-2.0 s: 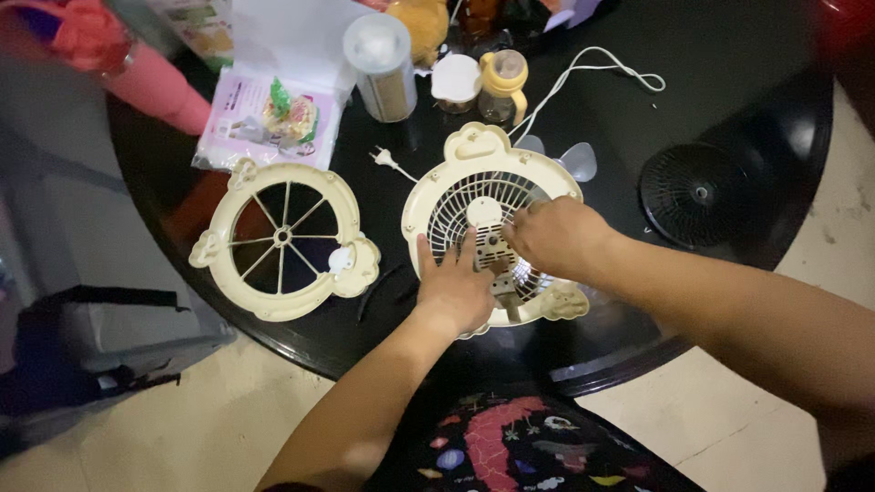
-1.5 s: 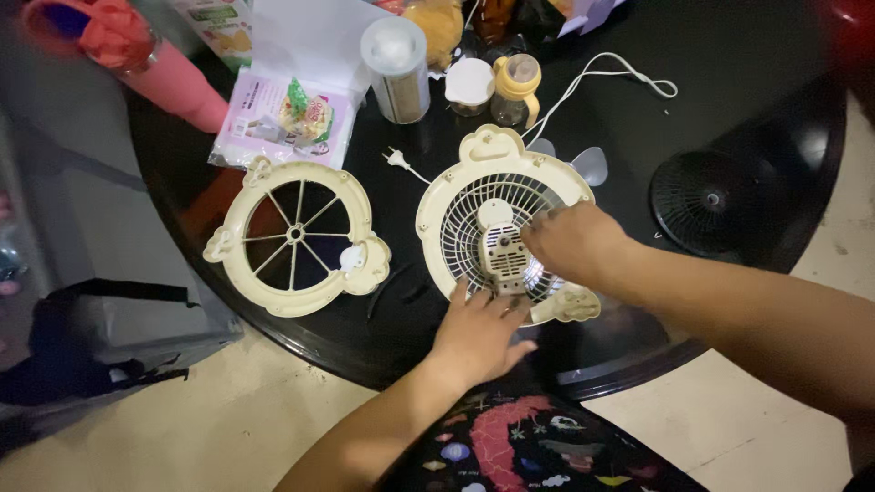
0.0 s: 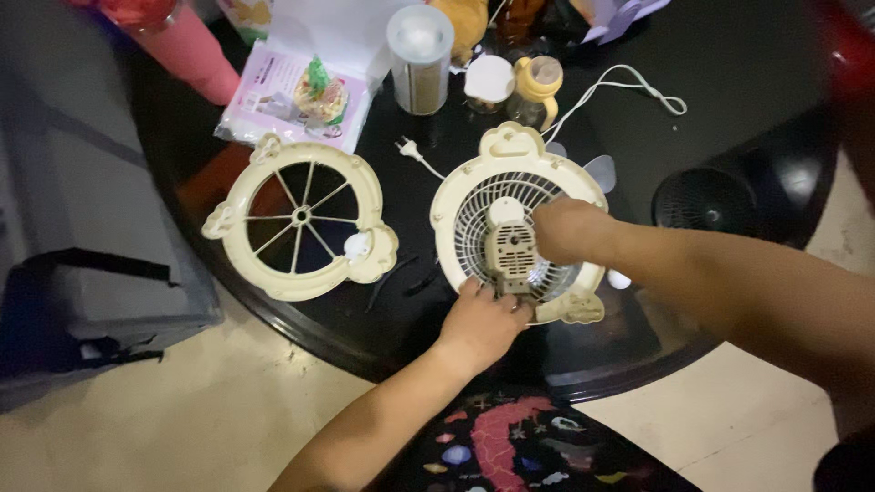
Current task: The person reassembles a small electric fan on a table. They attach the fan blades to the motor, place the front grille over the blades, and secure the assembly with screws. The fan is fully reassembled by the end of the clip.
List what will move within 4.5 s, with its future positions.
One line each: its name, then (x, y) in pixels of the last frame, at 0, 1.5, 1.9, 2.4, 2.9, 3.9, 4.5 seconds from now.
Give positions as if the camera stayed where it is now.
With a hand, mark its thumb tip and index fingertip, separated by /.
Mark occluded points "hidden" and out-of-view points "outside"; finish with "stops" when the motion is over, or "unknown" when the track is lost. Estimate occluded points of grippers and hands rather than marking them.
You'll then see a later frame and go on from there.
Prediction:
left hand: (514, 322)/(519, 310) (519, 325)/(521, 311) (513, 321)/(527, 303) (509, 323)/(528, 304) (514, 333)/(522, 304) stops
right hand: (549, 242)/(553, 238) (542, 245)/(554, 231) (551, 240)/(545, 230) (543, 242)/(548, 232) (552, 251)/(546, 241) (561, 256)/(560, 246) (562, 263)/(557, 252)

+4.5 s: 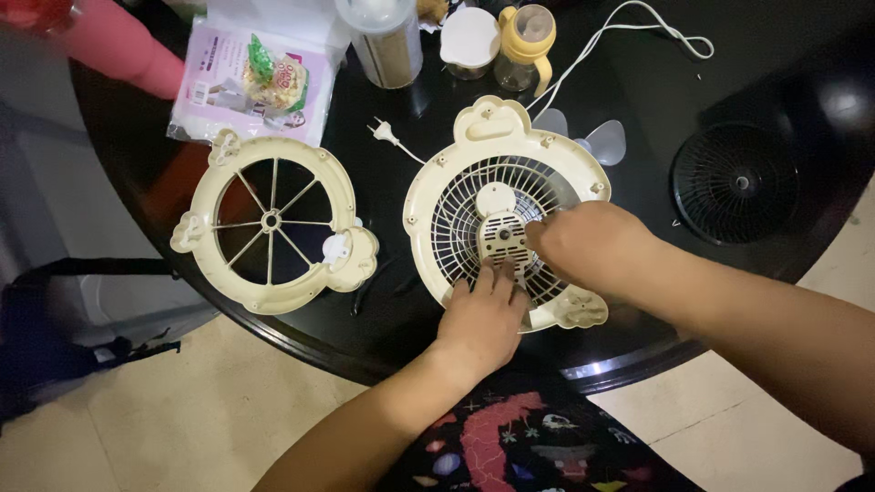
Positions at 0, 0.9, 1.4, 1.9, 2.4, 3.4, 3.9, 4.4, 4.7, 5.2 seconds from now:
right hand: (559, 253)/(552, 240) (553, 251)/(537, 232) (550, 253)/(539, 239) (547, 252)/(540, 239) (535, 247)/(537, 240) (536, 251)/(541, 244) (534, 247)/(519, 228) (542, 237)/(547, 228) (533, 245)/(530, 234) (536, 241)/(547, 236)

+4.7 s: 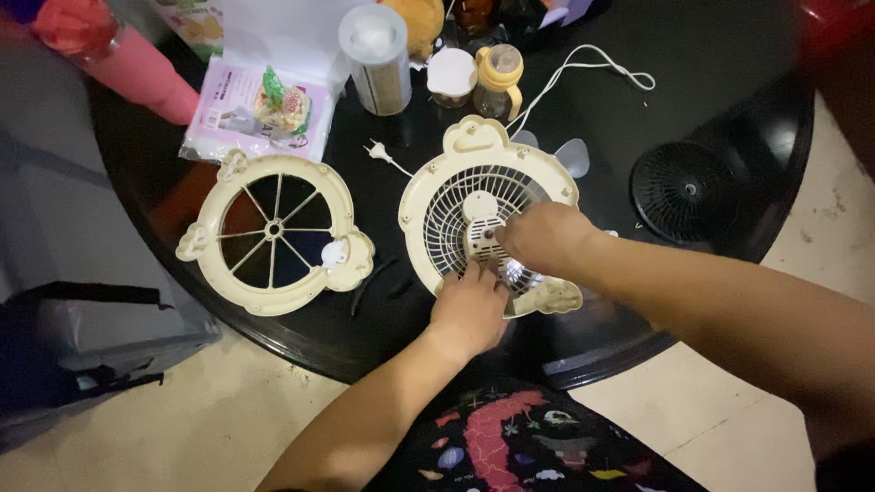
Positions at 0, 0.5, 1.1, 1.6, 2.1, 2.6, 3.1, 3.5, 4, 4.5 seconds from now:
left hand: (501, 322)/(495, 291) (508, 334)/(498, 289) (436, 261)/(437, 254) (426, 273)/(427, 267) (423, 281)/(426, 276) (422, 286)/(422, 280) (429, 288)/(431, 280) stops
right hand: (519, 247)/(515, 238) (522, 242)/(531, 239) (584, 333)/(580, 334) (561, 324)/(570, 319) (539, 317)/(546, 303) (527, 318)/(528, 308) (547, 224)/(546, 221) (471, 193)/(473, 190) (470, 194)/(470, 190) (476, 202)/(471, 195)

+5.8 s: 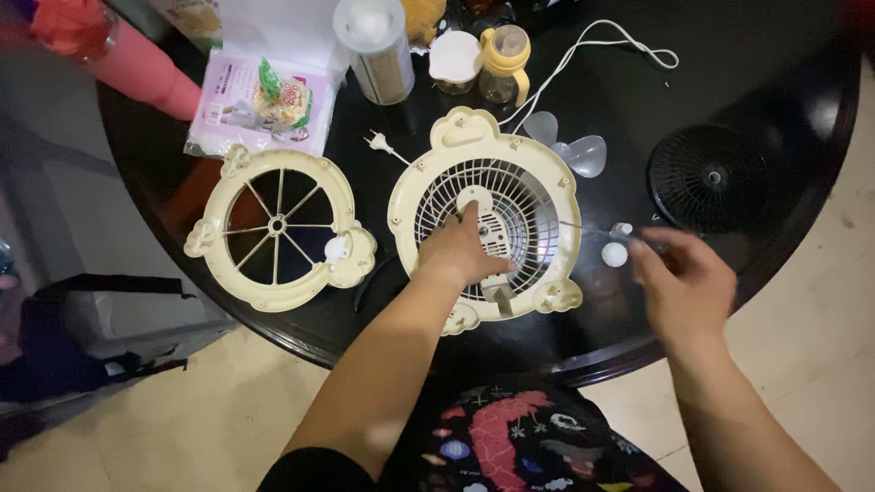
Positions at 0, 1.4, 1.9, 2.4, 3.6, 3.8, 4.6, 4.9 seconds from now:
small blue-handled screwdriver: (618, 236) (498, 167) (497, 160) (484, 157) (477, 165) stops
right hand: (636, 247)/(643, 235) (487, 168)/(493, 159) (490, 165)/(495, 158) (481, 164)/(485, 152) (476, 164)/(481, 156) (477, 171)/(476, 153) (470, 169)/(486, 160) (471, 175)/(489, 157)

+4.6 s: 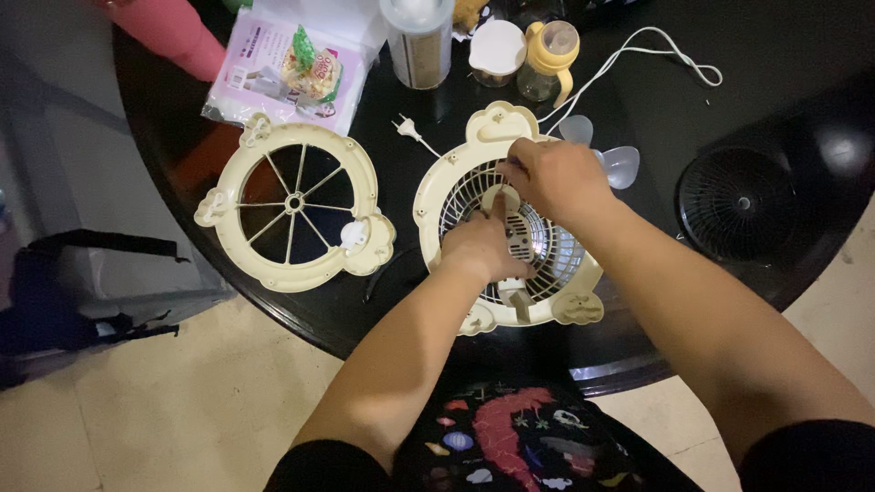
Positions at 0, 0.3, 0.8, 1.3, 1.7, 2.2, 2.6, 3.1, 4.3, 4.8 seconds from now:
right hand: (503, 170)/(521, 162) (503, 176)/(524, 160) (526, 176)/(538, 152) (518, 179)/(531, 171) (517, 176)/(534, 163) (520, 174)/(526, 155) (511, 178)/(524, 166) (530, 185)/(529, 167) (523, 187)/(517, 177) (538, 187)/(526, 171)

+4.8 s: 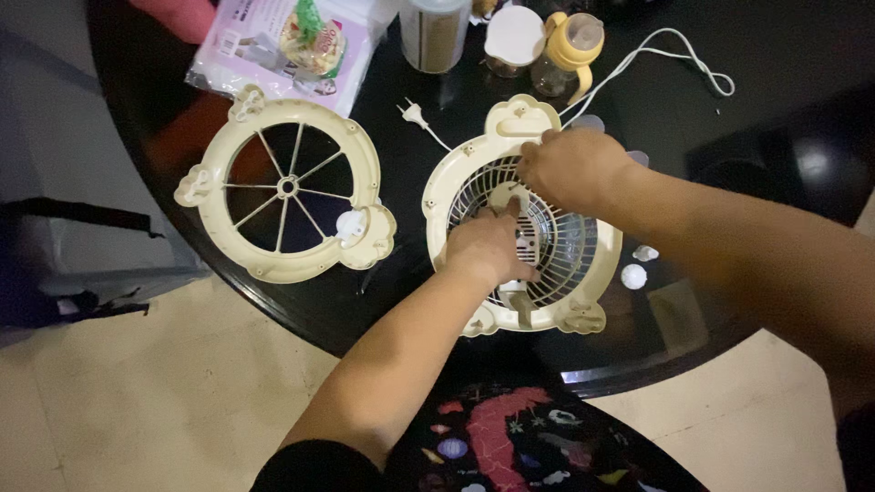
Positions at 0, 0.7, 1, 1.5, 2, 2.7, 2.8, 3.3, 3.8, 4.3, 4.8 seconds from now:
small blue-handled screwdriver: hidden hidden hidden hidden hidden (569, 170) (662, 204) hidden hidden hidden hidden
translucent three-blade fan propeller: (612, 148) (612, 148) (612, 148) (612, 148) (612, 148) (612, 148) (612, 148) (612, 148) (620, 128) (647, 273) (581, 308)
left hand: (534, 285)/(512, 196) (535, 283)/(513, 193) (537, 279)/(509, 195) (534, 282)/(513, 191) (531, 278)/(511, 190) (534, 277)/(507, 194) (535, 276)/(509, 191) (484, 313)/(476, 267) (461, 318)/(449, 274) (538, 317)/(536, 263) (567, 329)/(571, 280)
right hand: (550, 191)/(538, 173) (545, 191)/(540, 177) (536, 196)/(535, 191) (543, 190)/(533, 177) (526, 197)/(535, 180) (564, 176)/(569, 170) (670, 222)/(653, 200) (604, 289)/(612, 282) (608, 159)/(596, 131) (666, 276)/(622, 261) (589, 290)/(548, 282)

